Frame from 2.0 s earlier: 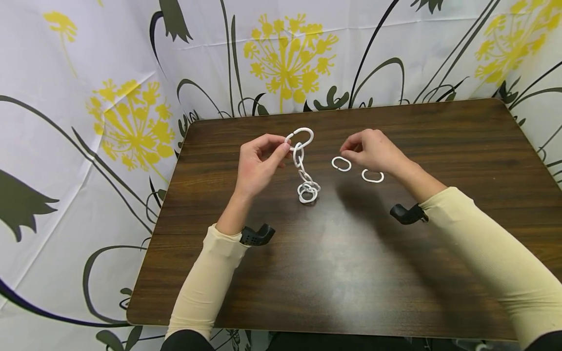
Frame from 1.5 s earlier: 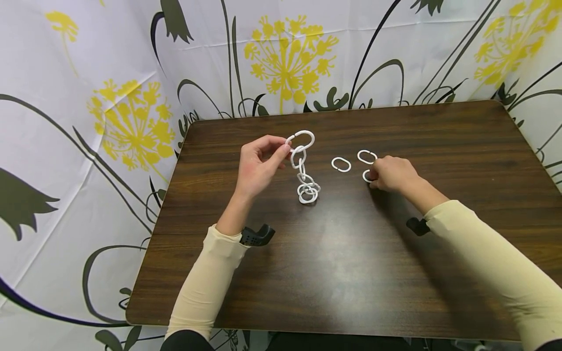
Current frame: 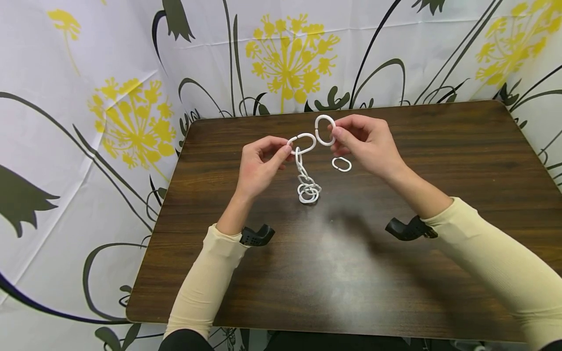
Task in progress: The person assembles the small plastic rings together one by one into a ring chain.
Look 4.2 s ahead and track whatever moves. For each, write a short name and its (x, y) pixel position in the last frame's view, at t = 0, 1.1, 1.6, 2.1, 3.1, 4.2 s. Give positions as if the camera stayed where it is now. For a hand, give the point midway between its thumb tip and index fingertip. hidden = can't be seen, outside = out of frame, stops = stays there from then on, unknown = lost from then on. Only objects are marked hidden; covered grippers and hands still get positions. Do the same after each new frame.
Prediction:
white plastic ring: (325, 130) (304, 138) (305, 137) (307, 137) (305, 130) (306, 142)
right hand: (319, 134) (296, 142) (295, 139) (297, 137) (301, 136) (347, 152)

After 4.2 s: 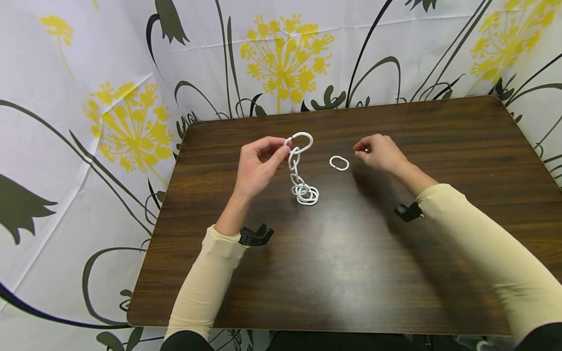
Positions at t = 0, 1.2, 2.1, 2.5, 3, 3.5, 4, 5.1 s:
white plastic ring: (300, 142) (299, 144) (298, 147) (296, 149) (297, 150) (299, 148) (300, 144) (300, 156)
white plastic ring: hidden hidden (305, 137) (298, 141) (298, 142) (308, 132) (308, 123) (305, 137)
right hand: (344, 151) (337, 150) (298, 138) (288, 145) (288, 146) (297, 137) (304, 130) (301, 143)

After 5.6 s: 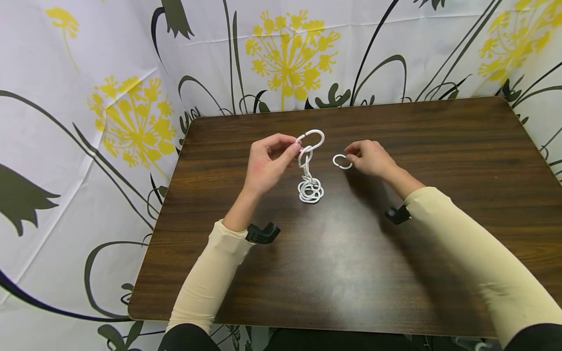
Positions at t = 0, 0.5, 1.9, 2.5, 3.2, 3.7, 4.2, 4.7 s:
white plastic ring chain: (307, 171) (307, 172) (307, 172) (308, 172) (313, 171) (323, 170) (337, 175) (348, 184)
white plastic ring: (306, 156) (305, 157) (306, 160) (309, 160) (315, 164) (327, 162) (352, 156) (383, 173)
white plastic ring: (311, 139) (311, 141) (312, 144) (310, 145) (316, 150) (329, 150) (358, 142) (393, 162)
white plastic ring: (342, 162) (341, 164) (322, 132) (314, 136) (319, 131) (332, 129) (367, 119) (402, 145)
left hand: (288, 147) (288, 147) (291, 147) (292, 148) (296, 158) (289, 186) (285, 193) (265, 198)
right hand: (334, 155) (335, 162) (315, 135) (303, 143) (310, 136) (323, 134) (356, 128) (391, 147)

